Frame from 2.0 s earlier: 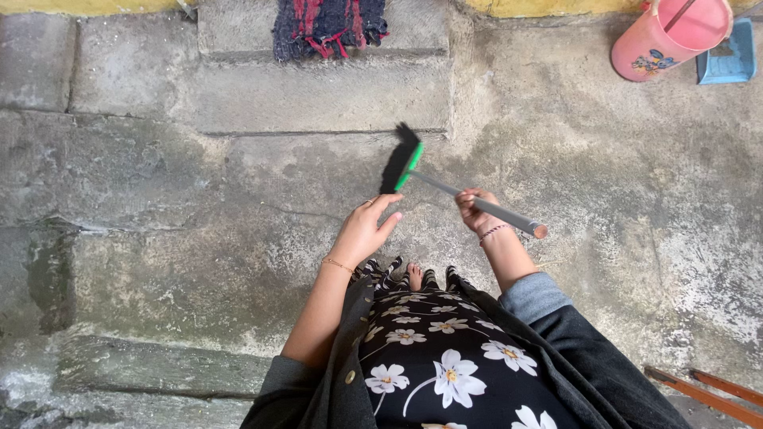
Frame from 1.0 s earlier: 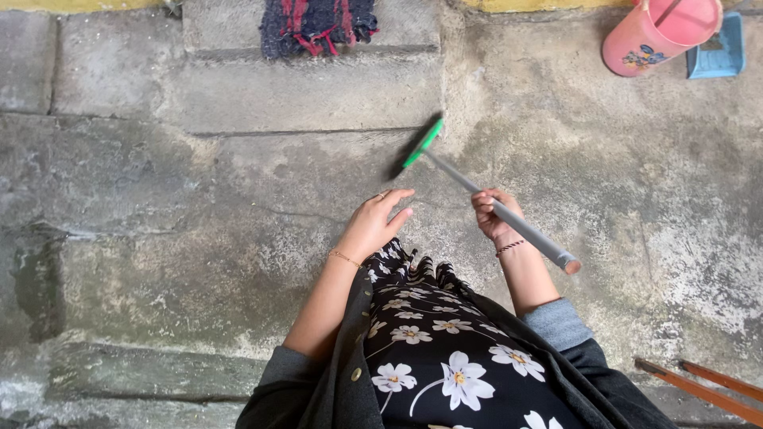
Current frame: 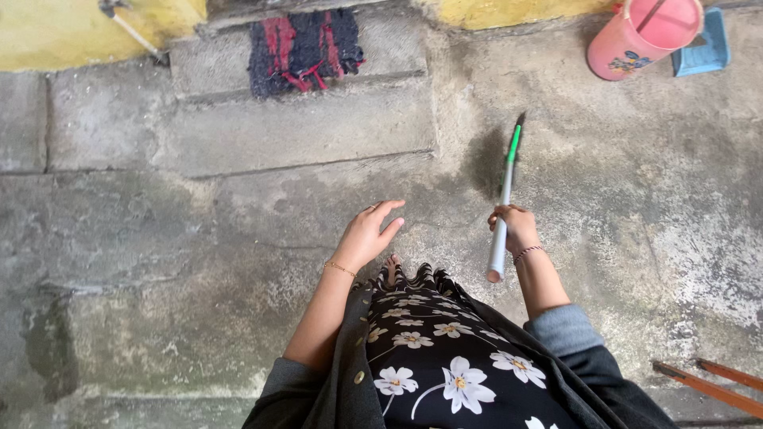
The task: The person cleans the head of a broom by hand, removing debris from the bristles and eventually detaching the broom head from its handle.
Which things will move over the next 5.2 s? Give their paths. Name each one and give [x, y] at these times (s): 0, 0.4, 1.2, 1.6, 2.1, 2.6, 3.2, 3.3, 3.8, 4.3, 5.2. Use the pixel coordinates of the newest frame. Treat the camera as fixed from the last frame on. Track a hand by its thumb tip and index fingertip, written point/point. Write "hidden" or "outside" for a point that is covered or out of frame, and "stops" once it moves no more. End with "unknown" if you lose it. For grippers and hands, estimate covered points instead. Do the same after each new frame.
broom with green head, black bristles and gray handle: [507, 191] [474, 197] [496, 140] [504, 104] [540, 75] [504, 72] [528, 35] [521, 34] [530, 51] [522, 4] outside
left hand: [403, 220]/[404, 203] [414, 197]/[416, 179] [512, 192]/[513, 160] [571, 135]/[559, 123] [562, 59]/[551, 55] [547, 93]/[531, 89] [555, 69]/[558, 50] [553, 83]/[559, 63] [594, 62]/[587, 47] [551, 63]/[555, 46] outside
right hand: [498, 208]/[497, 209] [499, 206]/[490, 209] [486, 160]/[488, 154] [508, 118]/[505, 124] [514, 100]/[517, 86] [486, 116]/[482, 108] [512, 79]/[506, 77] [507, 82]/[505, 72] [535, 97]/[524, 89] [505, 51]/[508, 43] outside

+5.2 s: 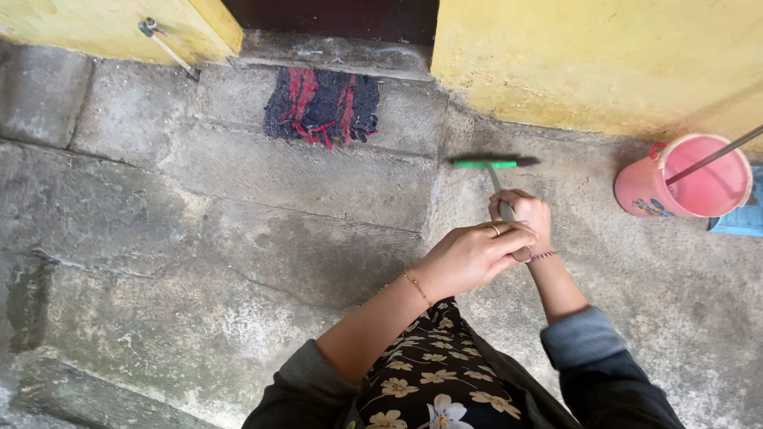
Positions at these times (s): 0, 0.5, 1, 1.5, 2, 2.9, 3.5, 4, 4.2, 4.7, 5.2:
broom with green head, black bristles and gray handle: [496, 185] [505, 177] [570, 179] [498, 182] [537, 237] [520, 257] [530, 190] [573, 208] [540, 194] [524, 149] [537, 142]
left hand: [518, 262]/[527, 241] [537, 232]/[539, 222] [593, 191]/[587, 172] [560, 220]/[562, 211] [624, 210]/[605, 189] [580, 239]/[567, 217] [554, 246]/[554, 236] [620, 228]/[615, 202] [668, 216]/[668, 199] [613, 245]/[582, 225] [586, 215]/[590, 212]
right hand: [495, 203]/[496, 200] [503, 204]/[499, 196] [525, 184]/[530, 175] [503, 211]/[507, 206] [534, 209]/[533, 202] [521, 228]/[520, 226] [519, 214]/[518, 202] [540, 209]/[558, 205] [554, 194]/[565, 200] [538, 170]/[540, 174] [537, 169]/[539, 174]

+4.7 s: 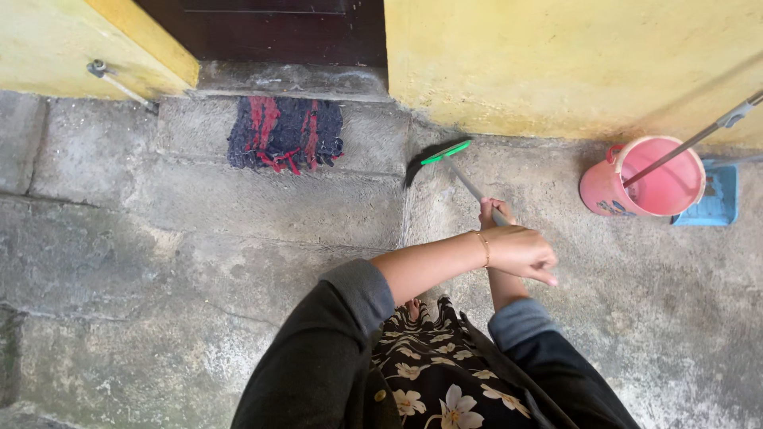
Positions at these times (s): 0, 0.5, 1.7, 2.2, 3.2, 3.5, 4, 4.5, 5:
broom with green head, black bristles and gray handle: [470, 187] [480, 183] [462, 161] [492, 187] [494, 181] [531, 229] [497, 153] [487, 187] [509, 230]
left hand: [554, 287]/[526, 266] [526, 259]/[530, 255] [500, 246]/[509, 248] [534, 239]/[554, 236] [526, 231]/[535, 234] [542, 229]/[556, 234] [548, 219]/[551, 220] [519, 232]/[518, 230] [546, 210]/[564, 214]
right hand: [489, 202]/[491, 205] [483, 207]/[487, 209] [461, 189]/[463, 183] [492, 197]/[490, 196] [492, 224]/[500, 222] [506, 229]/[510, 222] [501, 187]/[502, 178] [494, 224]/[494, 227] [519, 222]/[524, 219]

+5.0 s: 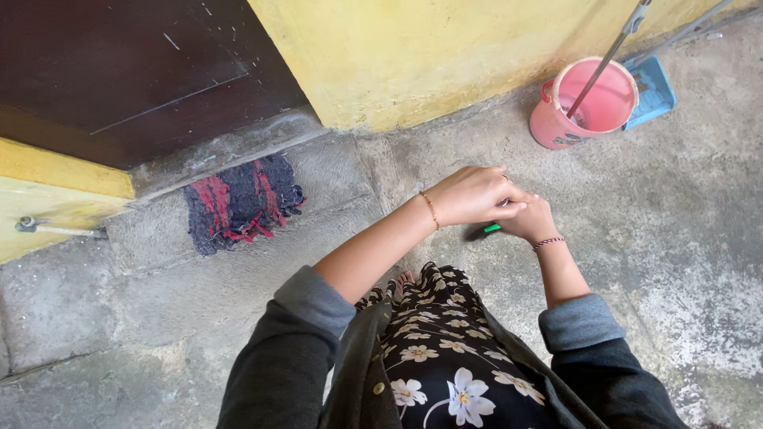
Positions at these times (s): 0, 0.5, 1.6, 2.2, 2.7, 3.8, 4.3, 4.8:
broom with green head, black bristles and gray handle: [490, 228] [443, 150] [573, 94] [540, 136] [572, 122] [590, 179] [536, 124] [525, 149]
left hand: [516, 207]/[534, 204] [525, 202]/[532, 195] [608, 114]/[631, 94] [588, 165]/[584, 164] [630, 105]/[631, 97] [631, 140]/[634, 137] [687, 156]/[648, 153] [656, 170]/[641, 168]
right hand: [495, 210]/[498, 204] [461, 182]/[460, 179] [532, 130]/[540, 117] [539, 175]/[540, 170] [541, 137]/[545, 130] [571, 167]/[566, 165] [604, 128]/[571, 122] [553, 177]/[553, 165]

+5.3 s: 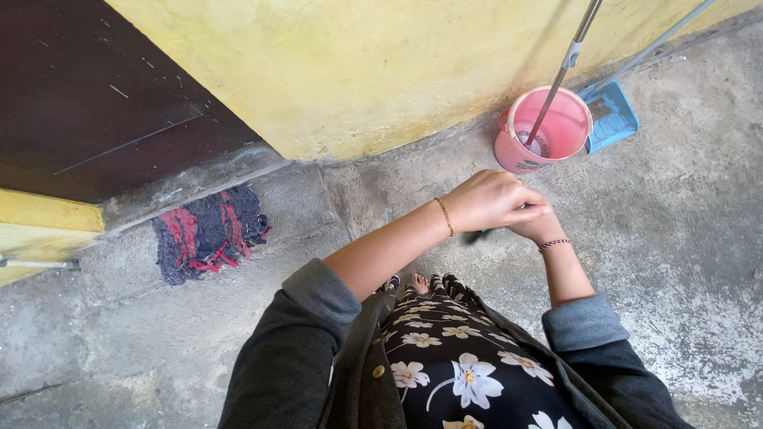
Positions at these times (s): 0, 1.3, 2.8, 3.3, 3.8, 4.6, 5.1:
broom with green head, black bristles and gray handle: [477, 235] [589, 195] [536, 194] [494, 259] [511, 242] [482, 211] [527, 189]
left hand: [545, 213]/[542, 210] [598, 231]/[597, 222] [604, 194]/[597, 192] [534, 230]/[520, 217] [531, 203]/[528, 189] [544, 177]/[532, 169] [492, 191]/[488, 191]
right hand: [497, 208]/[499, 199] [566, 229]/[572, 230] [553, 234]/[556, 240] [479, 265]/[496, 275] [492, 228]/[492, 235] [498, 207]/[499, 217] [501, 209]/[502, 212]

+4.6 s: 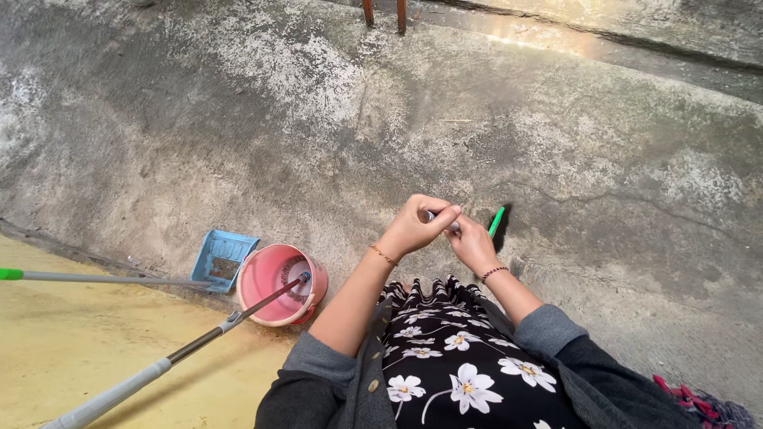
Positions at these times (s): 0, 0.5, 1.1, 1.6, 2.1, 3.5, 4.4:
broom with green head, black bristles and gray handle: [491, 229] [413, 228] [486, 207] [448, 215] [438, 189] [513, 117] [506, 144]
left hand: [457, 210]/[453, 225] [489, 235]/[485, 239] [487, 199]/[470, 218] [509, 235]/[492, 246] [527, 195]/[503, 209] [573, 80]/[544, 103] [574, 150]/[555, 162]
right hand: [446, 231]/[450, 223] [422, 234]/[421, 231] [464, 211]/[469, 204] [469, 218]/[453, 217] [447, 202]/[459, 189] [493, 143]/[498, 137] [500, 167]/[492, 164]

